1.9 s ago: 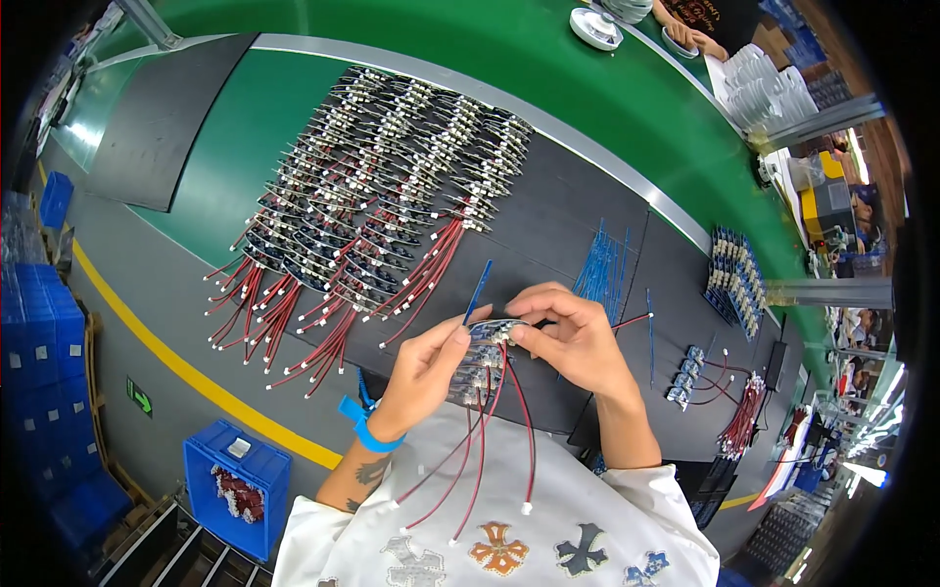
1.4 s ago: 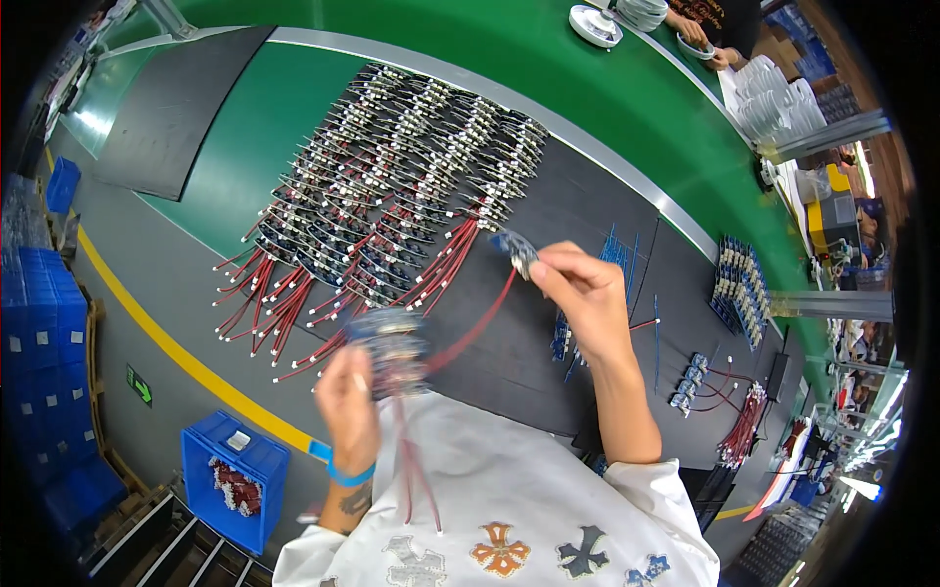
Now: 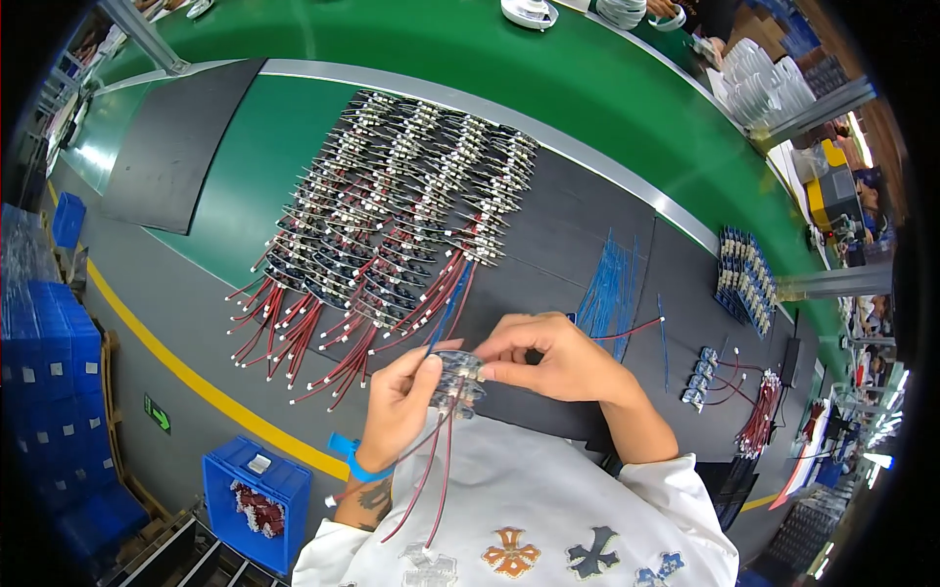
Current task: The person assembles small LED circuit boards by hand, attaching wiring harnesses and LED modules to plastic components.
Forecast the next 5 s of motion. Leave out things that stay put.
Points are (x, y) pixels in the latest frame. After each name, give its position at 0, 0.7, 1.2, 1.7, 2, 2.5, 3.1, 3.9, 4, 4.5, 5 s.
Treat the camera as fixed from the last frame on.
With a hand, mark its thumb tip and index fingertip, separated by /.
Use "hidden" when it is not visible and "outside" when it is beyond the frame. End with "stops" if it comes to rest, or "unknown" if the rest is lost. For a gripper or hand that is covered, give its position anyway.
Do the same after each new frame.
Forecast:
circuit board strip with red wires: (457, 383) (369, 411) (434, 438) (451, 393) (470, 428) hidden hidden hidden hidden hidden hidden
small circuit board with red lead: hidden (369, 400) (455, 363) hidden hidden hidden hidden hidden hidden hidden hidden
small blue circuit board with red lead: (569, 328) (569, 328) (569, 328) (569, 328) (569, 328) (569, 328) (569, 342) (573, 393) (556, 386) (456, 303) (462, 303)
thin blue board edge strip: (448, 308) (323, 328) (406, 355) (411, 315) (427, 343) (453, 325) hidden hidden hidden hidden hidden
left hand: (431, 358)/(449, 345) (329, 395)/(360, 391) (394, 407)/(433, 424) (432, 393)/(451, 385) (460, 447)/(436, 473) (468, 397)/(446, 421) (537, 363)/(537, 353) (556, 404)/(581, 381) (540, 384)/(553, 365) (453, 367)/(444, 353) (452, 316)/(443, 317)
right hand: (487, 375)/(481, 360) (481, 296)/(478, 276) (486, 363)/(474, 357) (471, 397)/(458, 380) (487, 419)/(472, 412) (467, 359)/(461, 337) (564, 362)/(574, 350) (576, 375)/(578, 368) (548, 374)/(549, 364) (460, 308)/(474, 311) (616, 299)/(618, 292)

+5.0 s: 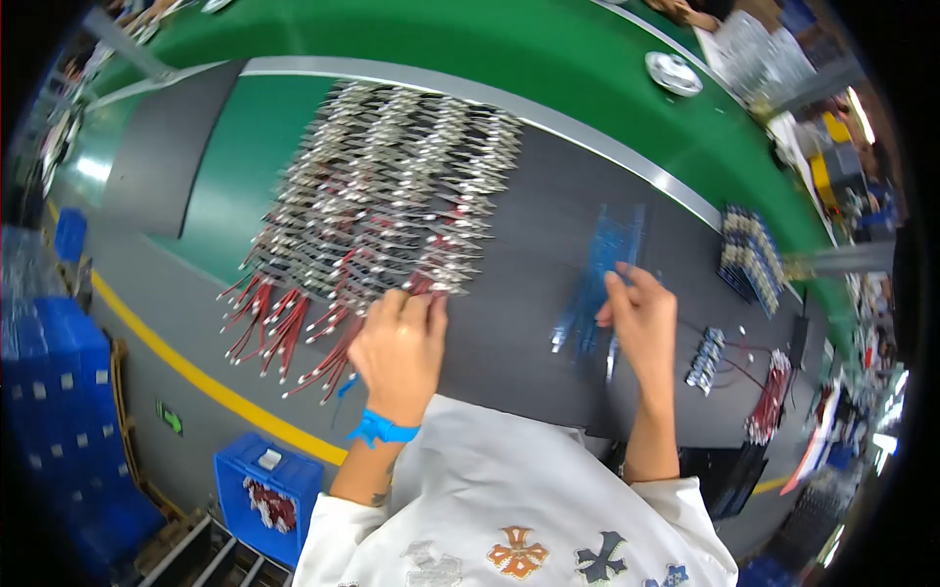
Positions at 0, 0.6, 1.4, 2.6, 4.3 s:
circuit board strip with red wires: (707, 360) (707, 360) (572, 366) (544, 365) (343, 401)
left hand: (435, 302)/(425, 303) (543, 391)/(547, 376) (558, 302)/(591, 333) (545, 327)/(547, 351) (282, 367)/(290, 348)
right hand: (607, 276)/(610, 268) (738, 348)/(745, 349) (642, 371)/(652, 370) (581, 346)/(577, 325) (443, 339)/(438, 322)

